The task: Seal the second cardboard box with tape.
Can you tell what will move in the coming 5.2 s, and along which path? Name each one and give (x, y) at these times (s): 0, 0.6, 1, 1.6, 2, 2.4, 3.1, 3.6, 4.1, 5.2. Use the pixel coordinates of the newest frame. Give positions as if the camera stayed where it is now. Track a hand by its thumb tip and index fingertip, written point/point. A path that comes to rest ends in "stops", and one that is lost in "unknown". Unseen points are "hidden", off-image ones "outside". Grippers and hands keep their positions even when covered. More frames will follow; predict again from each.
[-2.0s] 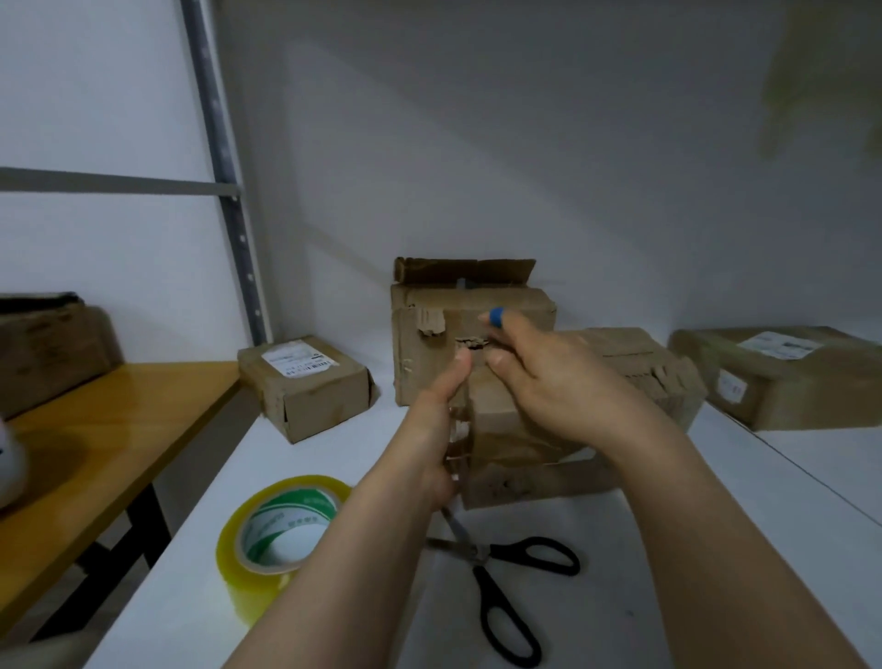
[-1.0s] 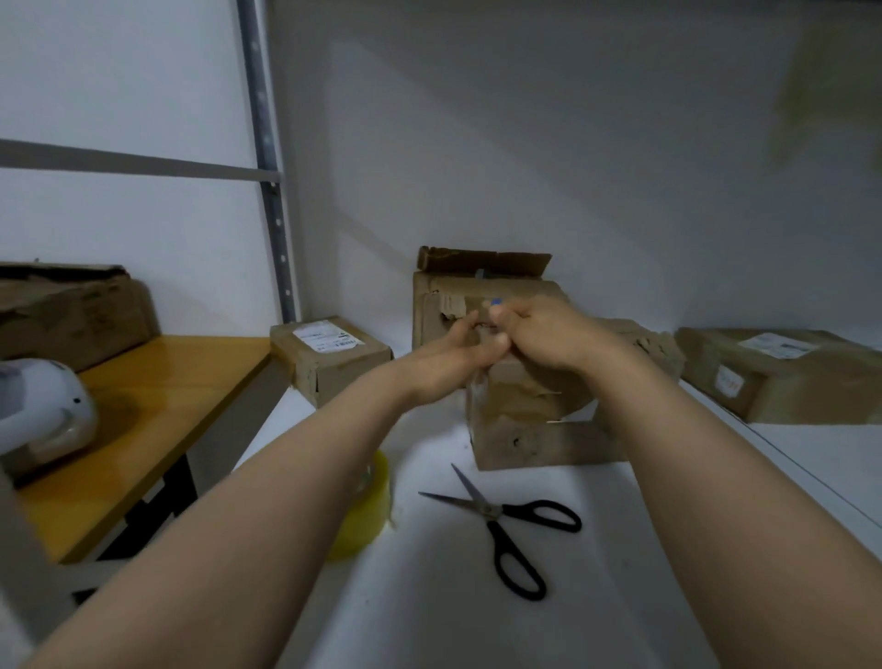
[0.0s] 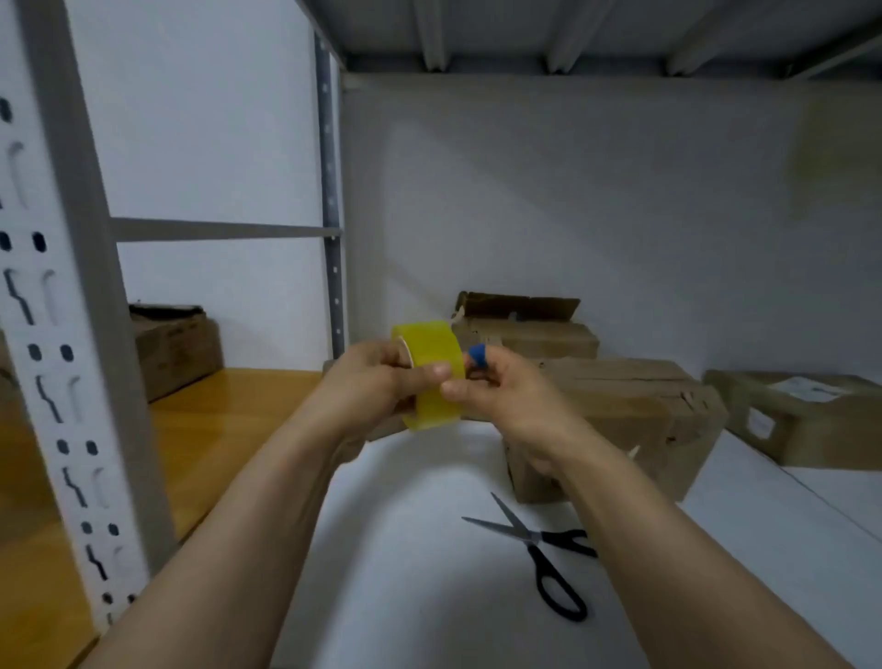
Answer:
brown cardboard box with white label: (613, 428) (613, 428) (613, 428) (613, 428) (613, 428) (613, 428) (613, 428) (613, 428) (607, 418) (598, 417)
yellowish packing tape roll: (430, 374) (494, 359) (649, 332) (653, 476) (633, 482) (626, 485) (613, 489) (608, 462) (612, 479) (602, 470)
left hand: (453, 374)/(437, 379) (486, 307)/(486, 301) (549, 203)/(553, 218) (524, 316)/(525, 326) (525, 325)/(524, 331) (526, 326)/(525, 332) (522, 349)/(521, 355) (508, 386)/(510, 381) (528, 335)/(554, 368) (513, 355)/(522, 378)
right hand: (440, 382)/(445, 376) (525, 382)/(519, 357) (652, 268)/(637, 268) (640, 396)/(646, 413) (596, 424)/(608, 417) (609, 414)/(624, 427) (604, 426)/(594, 423) (573, 427)/(565, 375) (573, 439)/(564, 389) (568, 430)/(559, 380)

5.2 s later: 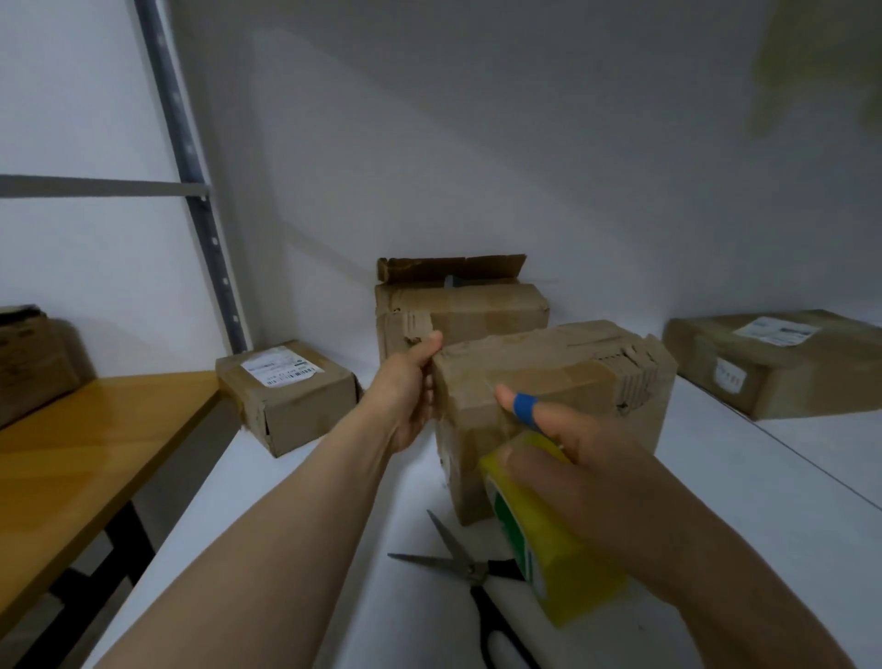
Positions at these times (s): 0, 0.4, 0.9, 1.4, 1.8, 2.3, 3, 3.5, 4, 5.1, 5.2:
brown cardboard box with white label: (551, 403) (560, 410) (572, 424) (562, 422) (566, 423) (563, 423) (549, 414) (546, 414) (546, 410) (549, 401) (548, 402)
yellowish packing tape roll: (551, 527) (551, 531) (557, 537) (545, 527) (526, 511) (510, 503) (509, 499) (516, 493) (519, 493) (535, 518) (534, 517)
left hand: (443, 335)/(456, 364) (495, 347)/(488, 358) (499, 442)/(484, 336) (509, 390)/(493, 353) (512, 405)/(509, 348) (483, 431)/(471, 329) (471, 471)/(459, 331) (469, 474)/(461, 333) (475, 451)/(464, 331) (516, 399)/(462, 334) (514, 399)/(462, 334)
right hand: (506, 444)/(494, 371) (511, 444)/(503, 371) (514, 450)/(508, 374) (516, 459)/(505, 447) (476, 442)/(534, 349) (479, 501)/(528, 382) (485, 485)/(499, 431) (518, 406)/(523, 394) (535, 378)/(540, 438) (527, 423)/(530, 468) (516, 420)/(536, 480)

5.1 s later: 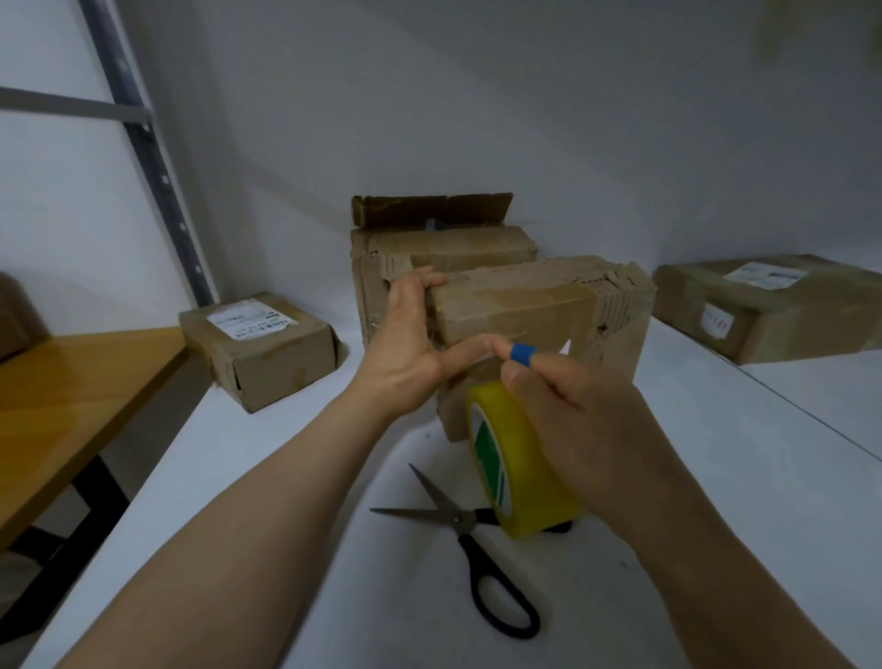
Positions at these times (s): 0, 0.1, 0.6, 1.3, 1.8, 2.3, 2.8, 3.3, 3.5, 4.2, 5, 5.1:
brown cardboard box with white label: (537, 335) (538, 335) (540, 339) (539, 324) (552, 382) (557, 381) (558, 388) (562, 385) (563, 388) (558, 371) (551, 343) (557, 327)
yellowish packing tape roll: (521, 459) (520, 458) (504, 450) (490, 378) (481, 291) (476, 295) (476, 296) (474, 327) (477, 332) (524, 536) (507, 467) (507, 423)
left hand: (501, 340)/(443, 276) (499, 341)/(443, 276) (453, 367)/(456, 282) (460, 283)/(437, 268) (435, 287)/(447, 375) (510, 506)/(448, 310) (491, 468)/(420, 292) (498, 443)/(431, 295) (495, 449)/(439, 298) (493, 428)/(473, 324) (474, 381)/(461, 312) (462, 353)/(456, 298)
right hand: (513, 363)/(516, 410) (502, 361)/(522, 421) (480, 345)/(514, 405) (492, 367)/(526, 309) (495, 280)/(517, 232) (498, 286)/(516, 240) (491, 280)/(513, 234) (490, 273)/(510, 232) (480, 283)/(536, 245) (468, 439)/(452, 409) (505, 450)/(510, 324) (507, 425)/(523, 275)

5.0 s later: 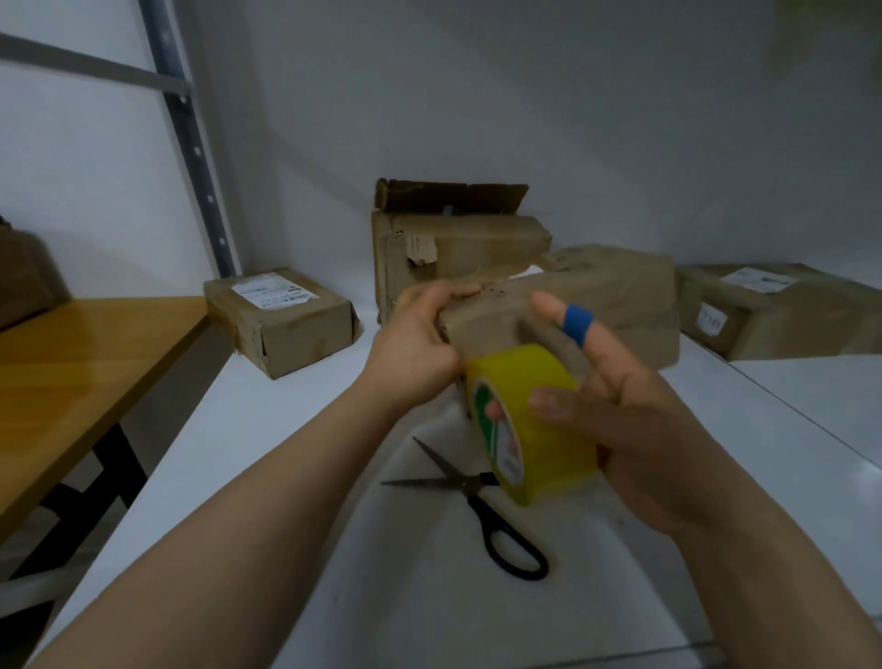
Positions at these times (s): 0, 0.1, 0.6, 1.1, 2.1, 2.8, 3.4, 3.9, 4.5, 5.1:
brown cardboard box with white label: (565, 324) (572, 309) (520, 335) (539, 318) (528, 325) (527, 315) (548, 326) (542, 324) (518, 366) (511, 361)
yellowish packing tape roll: (531, 422) (534, 382) (508, 219) (499, 193) (504, 295) (511, 412) (503, 424) (503, 416) (475, 270) (488, 307)
left hand: (492, 356)/(483, 292) (484, 328)/(479, 279) (464, 262)/(446, 253) (486, 324)/(452, 249) (459, 281)/(445, 248) (455, 266)/(460, 254) (445, 336)/(478, 262) (477, 342)/(498, 253) (451, 288)/(446, 305) (445, 346)/(443, 264)
right hand: (533, 404)/(536, 299) (537, 381)/(553, 255) (544, 163)/(537, 149) (543, 112)/(509, 114) (497, 194)/(487, 182) (491, 352)/(468, 300) (475, 351)/(453, 301) (475, 348)/(479, 305) (488, 234)/(506, 195) (477, 195)/(493, 190)

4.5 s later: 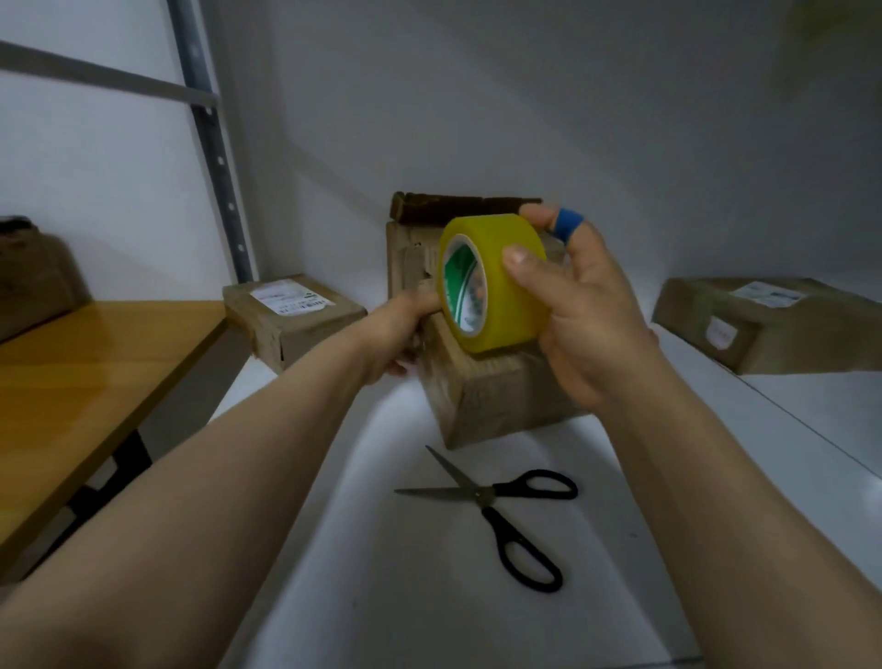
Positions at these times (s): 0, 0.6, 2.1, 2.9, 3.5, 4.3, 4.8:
brown cardboard box with white label: (531, 375) (521, 370) (575, 371) (624, 405) stops
yellowish packing tape roll: (493, 283) (506, 319) (453, 429) (468, 423) (477, 425) (476, 432) (475, 435)
black-handled scissors: (487, 498) (487, 498) (487, 498) (483, 499) (613, 532) (606, 384) (587, 378)
left hand: (467, 298)/(460, 314) (461, 355)/(458, 274) (485, 369)/(489, 372) (504, 360)/(487, 385) (502, 369)/(498, 389) (513, 371)/(498, 380) (510, 374)/(501, 383)
right hand: (507, 249)/(525, 211) (499, 212)/(513, 206) (515, 339)/(502, 323) (515, 547)/(537, 519) (690, 556)/(668, 536) (657, 407)/(597, 411) (621, 406)/(590, 406)

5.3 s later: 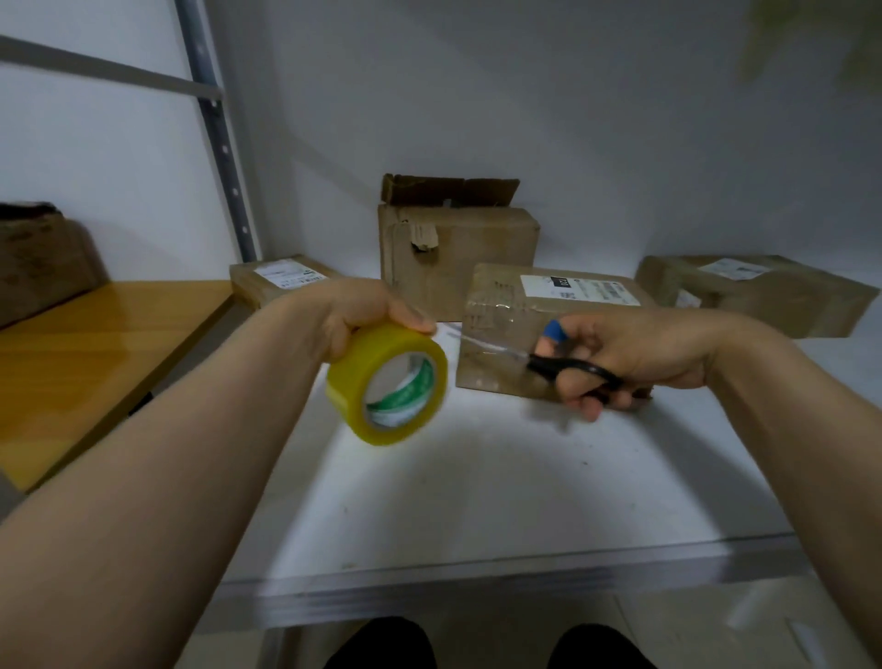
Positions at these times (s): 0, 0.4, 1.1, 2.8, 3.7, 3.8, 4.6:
brown cardboard box with white label: (554, 331) (554, 331) (564, 329) (506, 336) (489, 299) (486, 299) (508, 281)
yellowish packing tape roll: (387, 382) (335, 362) (406, 355) (344, 375) (332, 260) (335, 248) (474, 322)
black-handled scissors: (529, 360) (420, 442) (400, 455) stops
left hand: (440, 338)/(422, 342) (394, 309)/(366, 298) (451, 291)/(439, 284) (344, 297)/(357, 313) (364, 184)/(366, 207) (372, 171)/(367, 192) (502, 245)/(514, 259)
right hand: (552, 391)/(545, 368) (456, 435)/(459, 427) (493, 338)/(484, 291) (569, 421)/(565, 333) (564, 267)/(580, 241) (563, 257)/(573, 242) (552, 256)/(561, 242)

